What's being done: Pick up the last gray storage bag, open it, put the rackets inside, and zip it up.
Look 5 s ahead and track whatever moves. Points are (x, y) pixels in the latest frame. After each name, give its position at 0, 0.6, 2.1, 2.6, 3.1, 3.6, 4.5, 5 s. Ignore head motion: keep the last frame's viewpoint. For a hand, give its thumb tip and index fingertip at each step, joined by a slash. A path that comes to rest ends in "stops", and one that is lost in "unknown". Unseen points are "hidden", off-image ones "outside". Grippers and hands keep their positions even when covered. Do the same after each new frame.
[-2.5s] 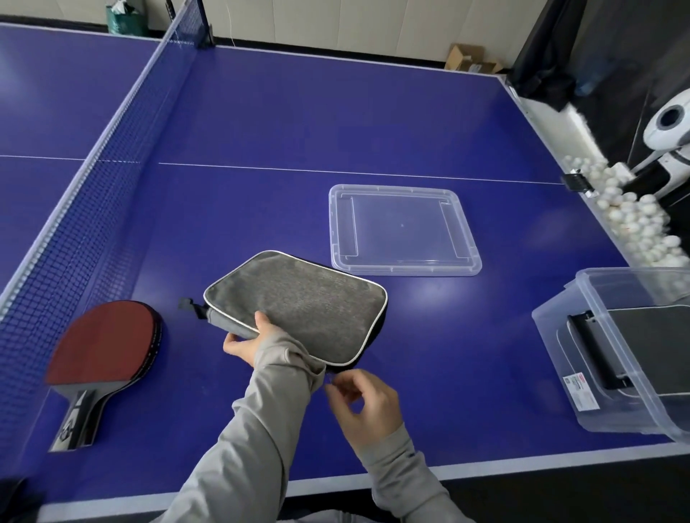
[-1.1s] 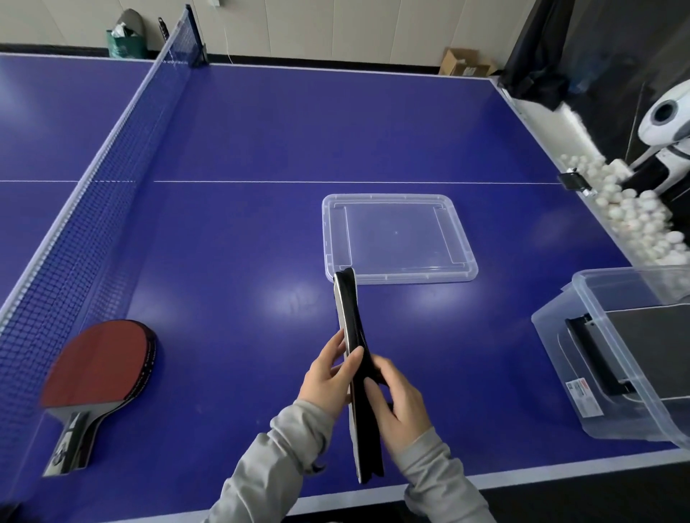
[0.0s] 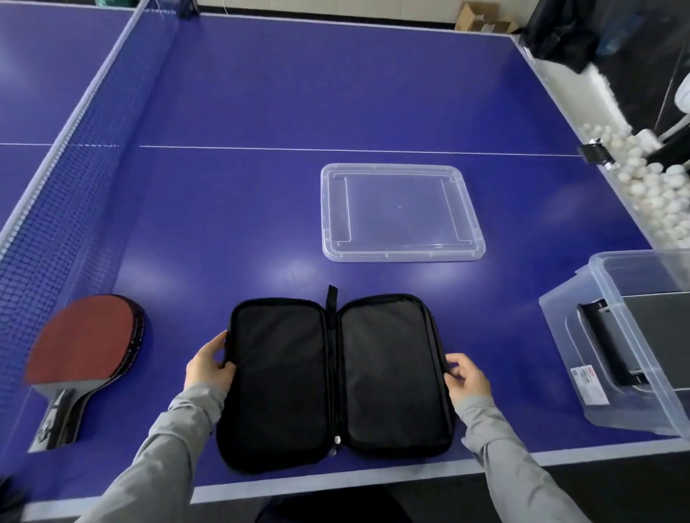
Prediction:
stacked red table tennis rackets: (82, 356) (82, 356) (85, 358) (88, 351) (230, 332) (366, 355) (383, 355) (384, 351)
left hand: (227, 368)/(231, 334) (317, 413)/(290, 356) (93, 418)/(56, 417) (98, 412)/(71, 416) (243, 396)/(222, 401) (382, 417)/(362, 414) (407, 421)/(385, 415) (408, 410)/(382, 406)
right hand: (449, 380)/(443, 366) (374, 406)/(379, 359) (385, 402)/(403, 364) (385, 398)/(406, 363) (409, 393)/(423, 358) (430, 406)/(433, 367) stops

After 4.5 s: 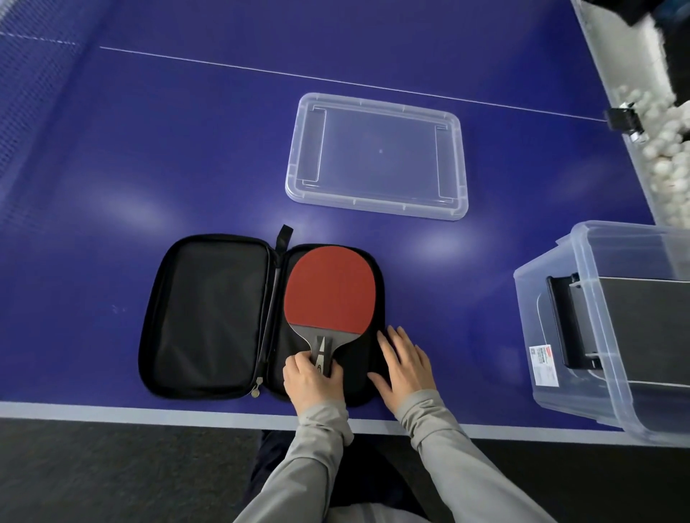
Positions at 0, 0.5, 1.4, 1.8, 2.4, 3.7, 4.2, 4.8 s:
gray zippered racket bag: (265, 320) (265, 320) (266, 318) (306, 321) (327, 322) (345, 325) (322, 281) (301, 275)
left hand: (341, 374)/(319, 365) (345, 364)/(319, 356) (152, 356)/(145, 336) (271, 378)/(257, 326) (280, 335)/(257, 313) (331, 320)/(311, 310) (315, 282)/(286, 297) (294, 277)/(268, 286)
right hand: (372, 368)/(381, 328) (372, 367)/(380, 329) (372, 366)/(383, 329) (352, 330)/(362, 308) (371, 331)/(389, 330) (405, 328)/(420, 309) (333, 372)/(359, 377) (375, 355)/(376, 369)

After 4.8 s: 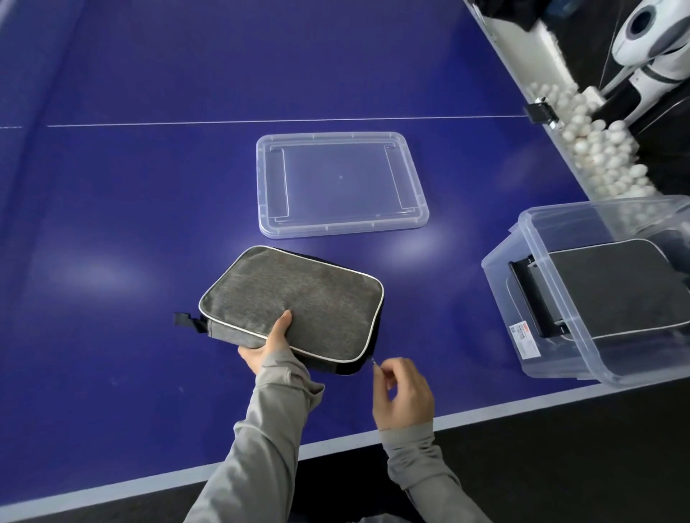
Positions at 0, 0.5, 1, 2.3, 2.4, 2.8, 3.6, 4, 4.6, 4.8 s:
gray zippered racket bag: (293, 307) (306, 321) (321, 338) (284, 376) (283, 377) (276, 361) (388, 324) (572, 288) outside outside
left hand: (288, 311)/(264, 325) (286, 324)/(263, 317) (297, 347)/(279, 307) (281, 369)/(289, 314) (280, 371)/(289, 316) (268, 362)/(262, 309) (350, 291)/(348, 273) (537, 289)/(499, 263) outside (636, 253)/(606, 216)
right hand: (377, 367)/(381, 379) (403, 325)/(409, 331) (386, 295)/(385, 297) (335, 275)/(330, 270) (330, 277)/(325, 273) (337, 272)/(354, 241) (436, 317)/(458, 287) outside outside outside

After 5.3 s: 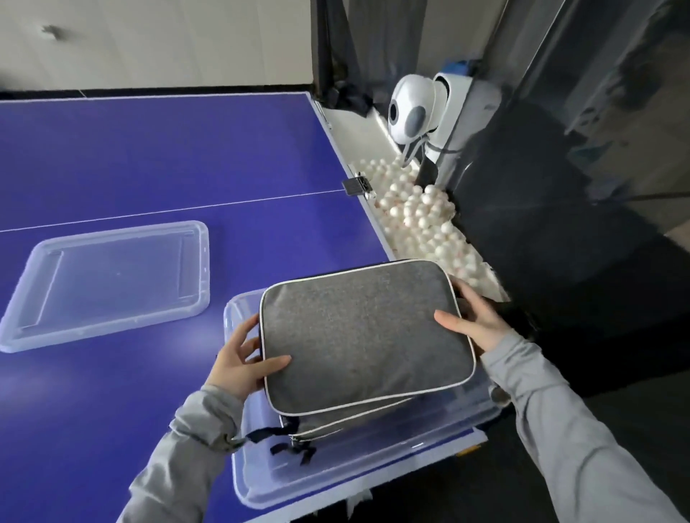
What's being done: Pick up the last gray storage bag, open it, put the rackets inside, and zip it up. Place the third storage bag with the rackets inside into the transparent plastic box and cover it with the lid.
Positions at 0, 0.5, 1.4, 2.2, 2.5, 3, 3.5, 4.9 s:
gray zippered racket bag: (364, 338) (357, 355) (354, 359) (356, 347) stops
transparent plastic lid: (112, 283) (112, 283) (112, 283) (112, 283) (112, 283) (112, 283) (115, 281) (147, 242)
left hand: (288, 361)/(270, 314) (308, 386)/(277, 353) (310, 392)/(272, 358) (255, 338)/(227, 300) (128, 334)/(92, 306) (10, 334)/outside (32, 311)/outside (58, 282)/(3, 269)
right hand: (433, 315)/(439, 277) (408, 337)/(412, 304) (402, 348)/(409, 312) (343, 310)/(347, 273) (234, 293)/(243, 260) (182, 287)/(205, 263) (198, 281)/(221, 267) (243, 245)/(267, 219)

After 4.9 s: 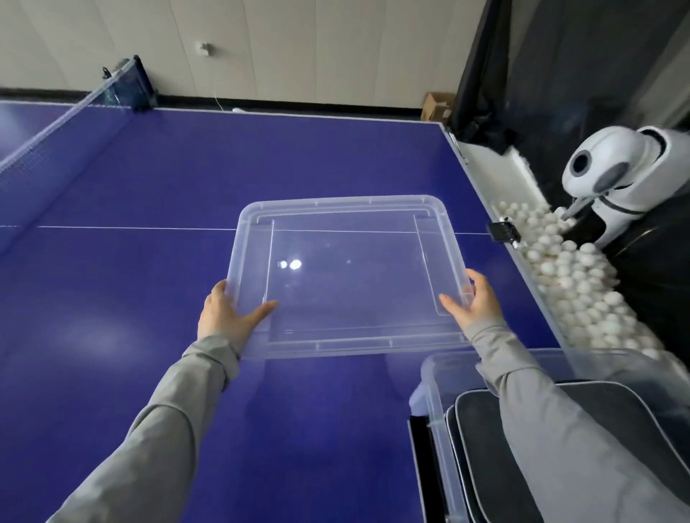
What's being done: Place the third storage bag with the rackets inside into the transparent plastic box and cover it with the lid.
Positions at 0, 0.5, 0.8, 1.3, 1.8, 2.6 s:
transparent plastic lid: (348, 275) (528, 375) (588, 448) (594, 471) (584, 474) (582, 473)
left hand: (274, 303)/(227, 279) (457, 422)/(386, 391) (510, 500)/(440, 467) outside/(449, 486) (479, 500)/(388, 476) (491, 511)/(441, 489)
right hand: (441, 296)/(465, 271) (637, 395)/(651, 360) outside outside outside outside

